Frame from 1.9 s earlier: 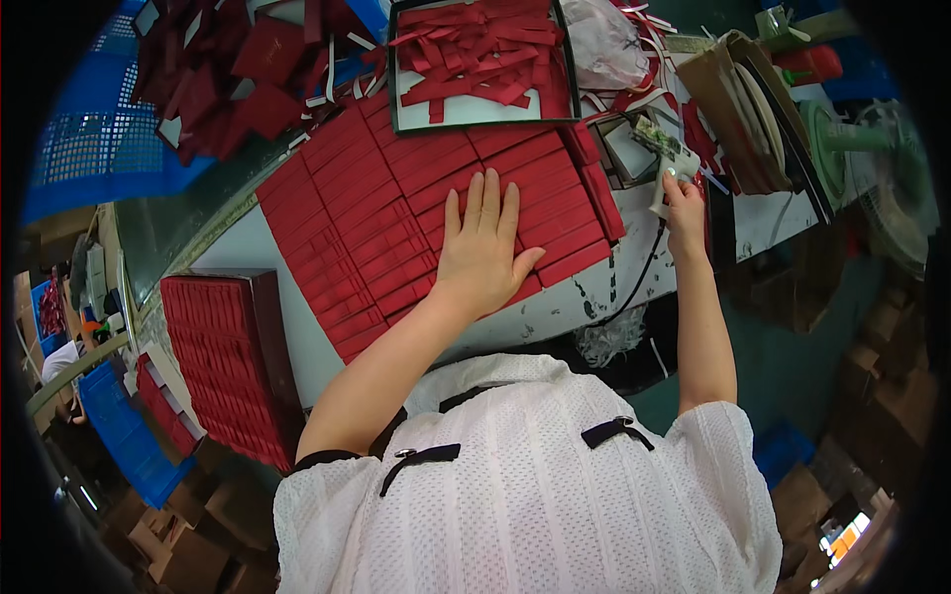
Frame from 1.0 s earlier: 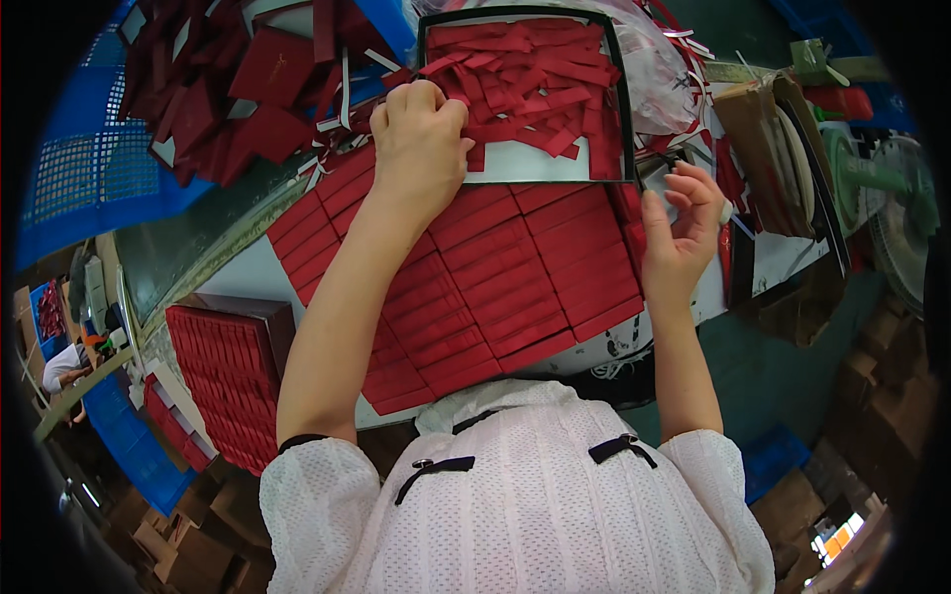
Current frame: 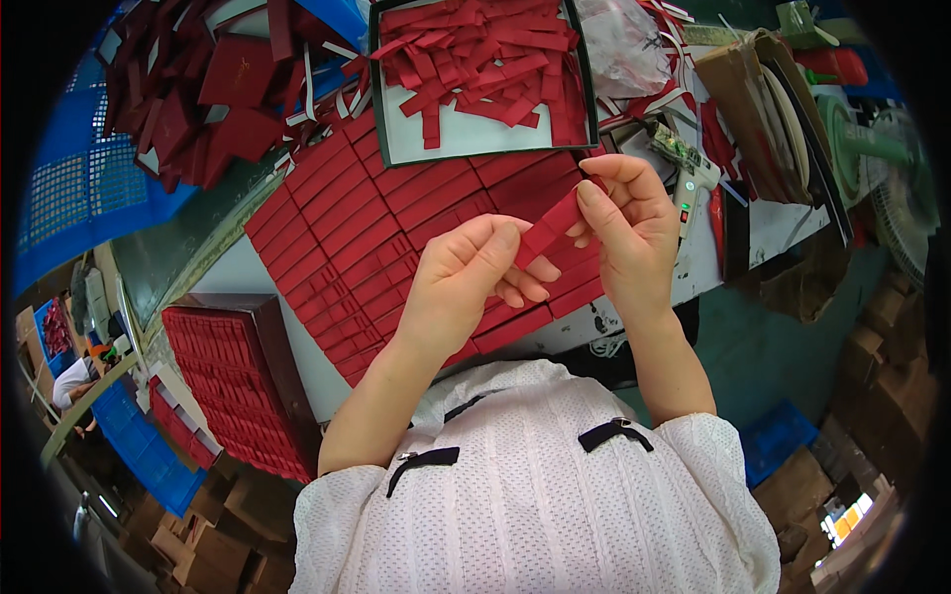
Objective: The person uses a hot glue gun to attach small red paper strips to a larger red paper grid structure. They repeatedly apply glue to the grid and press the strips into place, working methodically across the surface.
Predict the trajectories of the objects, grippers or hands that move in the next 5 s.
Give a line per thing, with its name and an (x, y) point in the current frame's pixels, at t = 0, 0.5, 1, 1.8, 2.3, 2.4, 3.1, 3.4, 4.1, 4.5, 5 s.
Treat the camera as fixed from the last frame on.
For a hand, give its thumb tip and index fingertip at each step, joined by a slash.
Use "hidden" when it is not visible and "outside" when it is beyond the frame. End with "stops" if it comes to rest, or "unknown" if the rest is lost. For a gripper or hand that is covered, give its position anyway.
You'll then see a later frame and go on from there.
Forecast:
red ribbon bow strip: (548, 229) (557, 233) (551, 245) (535, 252) (539, 255) (539, 256) (529, 259) (530, 262) (537, 270) (545, 264) (546, 270)
left hand: (502, 223)/(534, 231) (511, 248)/(531, 251) (500, 260)/(518, 266) (493, 271)/(499, 274) unknown
right hand: (585, 185)/(583, 164) (600, 202)/(582, 182) (595, 211)/(578, 194) (583, 223)/(579, 195) (597, 229)/(585, 194) (592, 230)/(586, 199) (584, 233)/(576, 226) (576, 234)/(575, 227) (567, 245)/(569, 235) (564, 250)/(565, 239) (560, 254)/(562, 246)

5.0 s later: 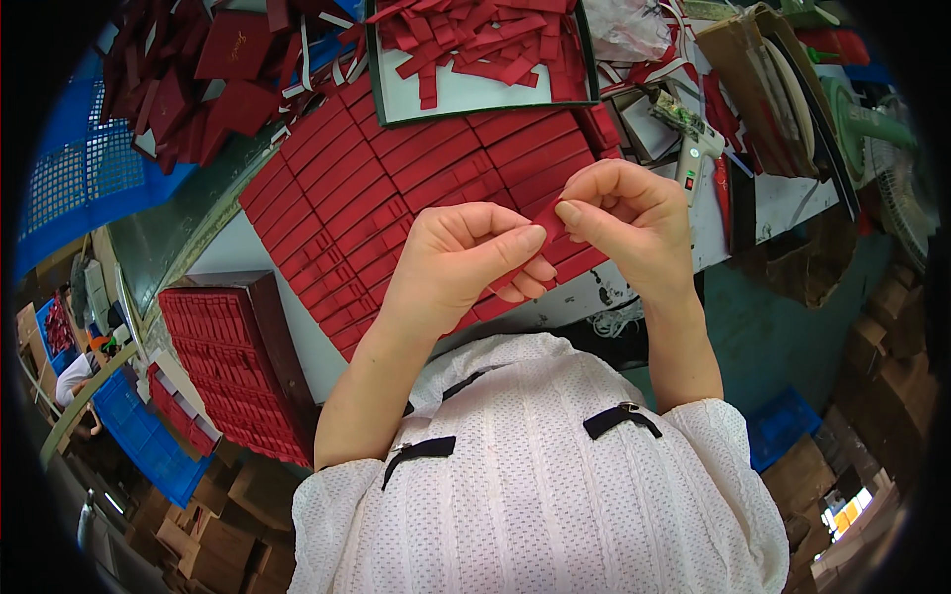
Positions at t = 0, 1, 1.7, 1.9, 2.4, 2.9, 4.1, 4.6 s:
white hot glue gun: (694, 131) (694, 131) (694, 131) (694, 131) (694, 131) (694, 131) (727, 227) (693, 258)
red ribbon bow strip: (548, 224) (547, 222) (545, 220) (545, 215) (556, 232) (575, 230) (598, 160) (601, 172)
left hand: (524, 223)/(539, 236) (526, 227)/(540, 236) (520, 235)/(535, 238) (519, 232)/(536, 231) (521, 245)/(543, 249) (547, 246)/(560, 242) (583, 171)/(587, 179) (586, 182)/(591, 182)
right hand: (562, 207)/(564, 200) (564, 211)/(573, 202) (556, 229)/(566, 212) (548, 246)/(548, 229) (553, 262)/(552, 248) (580, 263)/(578, 243) (696, 266)/(700, 218) (663, 290)/(667, 250)

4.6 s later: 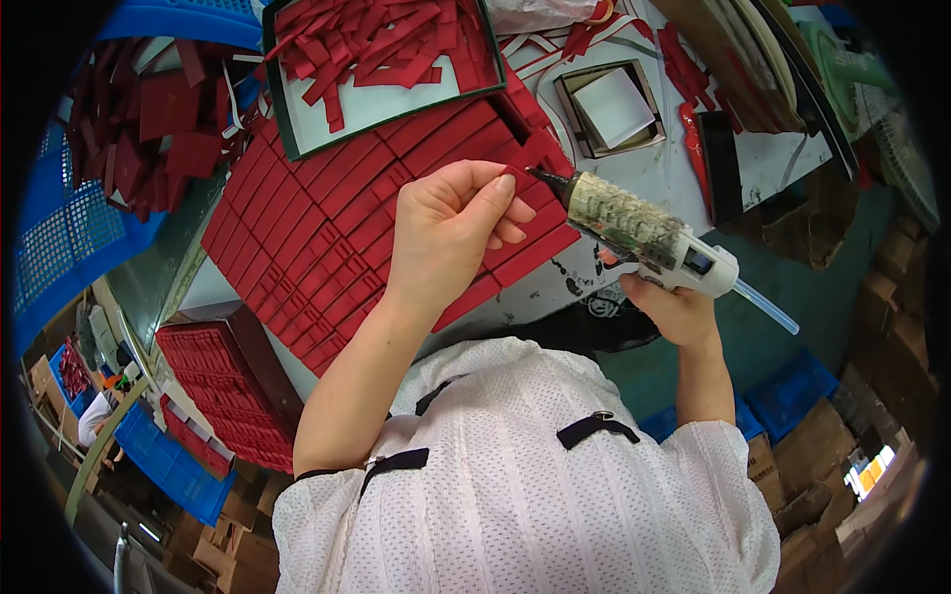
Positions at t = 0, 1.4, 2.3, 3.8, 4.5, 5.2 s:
white hot glue gun: (654, 242) (649, 108) stops
red ribbon bow strip: (525, 162) (528, 211) (516, 232) (502, 211) (528, 237) (514, 267)
left hand: (506, 178)/(516, 174) (493, 231)/(510, 231) (489, 246)/(503, 246) (481, 214)/(498, 229) (506, 239)/(526, 257) (506, 242)/(534, 261)
right hand: (622, 282)/(623, 236) (568, 189)/(551, 155) (533, 215)/(526, 176) (532, 209)/(535, 224) (553, 252)/(554, 242) (608, 237)/(617, 248)

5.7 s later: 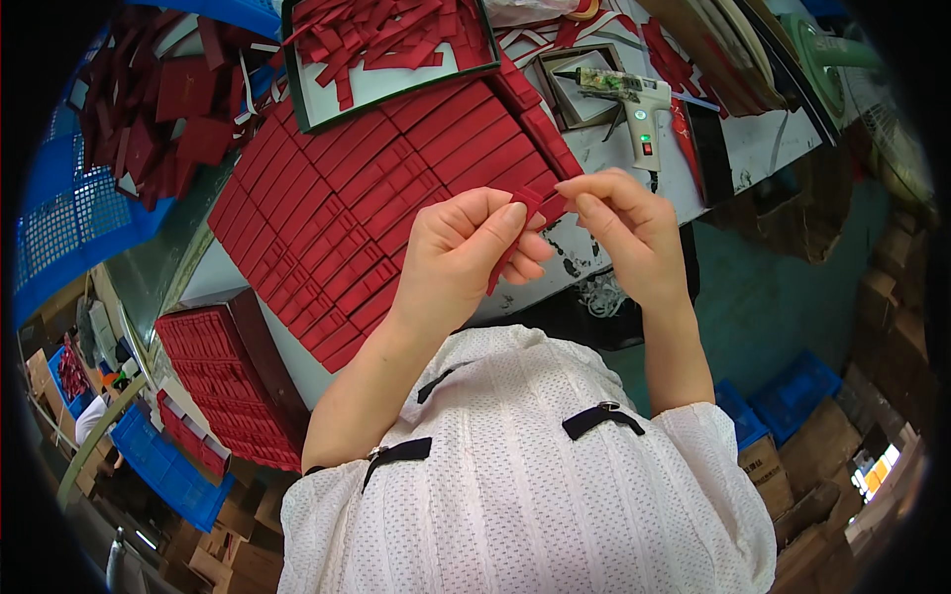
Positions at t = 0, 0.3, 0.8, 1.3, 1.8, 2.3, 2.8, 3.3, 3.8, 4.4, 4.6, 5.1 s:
white hot glue gun: (635, 91) (635, 91) (635, 91) (635, 91) (637, 96) (659, 94) (699, 145) (635, 142) (514, 170) (519, 165) (526, 167) (535, 191)
red ribbon bow strip: (526, 205) (516, 204) (485, 212) (381, 78) hidden hidden hidden hidden hidden hidden hidden hidden
left hand: (510, 205)/(536, 215) (509, 210)/(529, 221) (456, 214)/(470, 218) (344, 110)/(353, 97) (336, 75)/(328, 49) (486, 234)/(437, 154) (380, 102)/(371, 87) (464, 221)/(408, 165) (480, 231)/(422, 168) unknown
right hand: (576, 208)/(566, 193) (532, 207)/(534, 206) (583, 158)/(585, 168) (687, 148)/(705, 134) (640, 132)/(641, 127) (648, 134)/(670, 120) (685, 203)/(668, 155) (626, 200)/(615, 166) (525, 221)/(517, 196) (525, 211)/(533, 197) (525, 215)/(534, 203) (536, 241)/(538, 223)

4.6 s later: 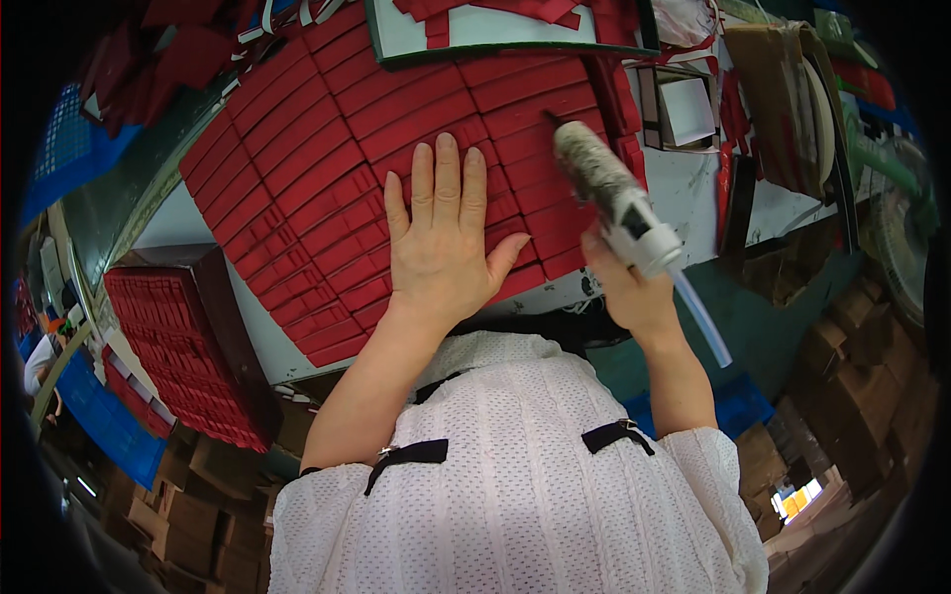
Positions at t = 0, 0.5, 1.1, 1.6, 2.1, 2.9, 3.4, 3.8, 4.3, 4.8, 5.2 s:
white hot glue gun: (617, 202) (616, 230) (644, 243) (639, 244) (619, 276) (627, 295) (611, 290) (720, 125) (717, 117) stops
red ribbon bow strip: hidden hidden hidden hidden hidden hidden hidden hidden outside (501, 30) (544, 122)
right hand: (582, 239)/(591, 227) (586, 270)/(590, 250) (604, 292)/(603, 259) (606, 279)/(608, 267) (592, 312)/(599, 300) (598, 330)/(608, 318) (596, 323)/(605, 311) (736, 137)/(697, 149) outside (551, 36)/(564, 25) (650, 83)/(650, 80)

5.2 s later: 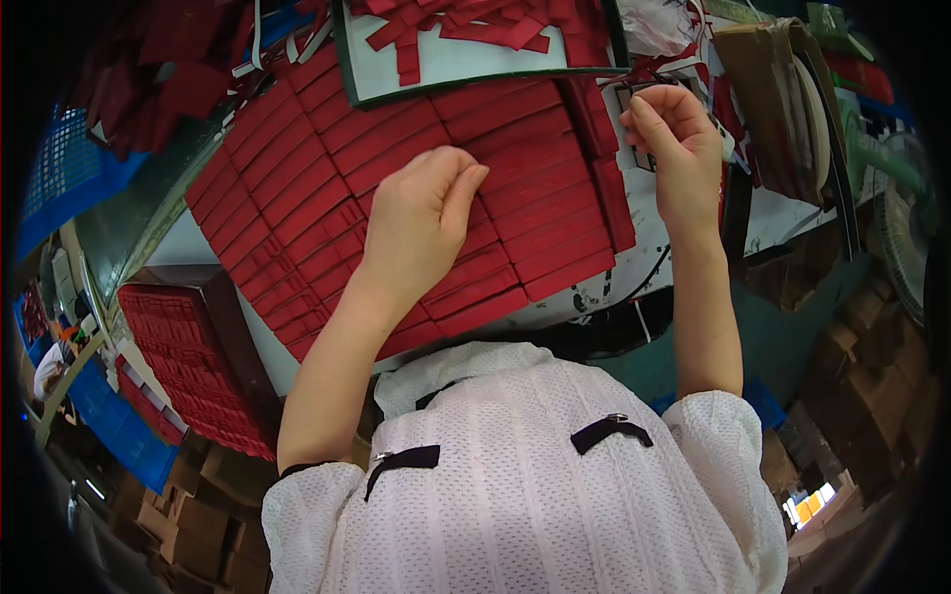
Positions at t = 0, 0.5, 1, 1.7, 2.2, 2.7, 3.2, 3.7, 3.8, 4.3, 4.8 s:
left hand: (474, 171)/(468, 178) (479, 148)/(468, 155) (481, 148)/(469, 155) (472, 160)/(459, 167) (488, 196)/(504, 146) (478, 182)/(497, 142) (462, 175)/(486, 146) (464, 179)/(487, 153) (464, 179)/(487, 153) (462, 172)/(486, 149) (474, 172)/(506, 143)
right hand: (630, 102)/(631, 98) (621, 110)/(622, 106) (556, 126)/(597, 108) (559, 128)/(602, 110) (563, 126)/(601, 108) (567, 125)/(601, 106) stops

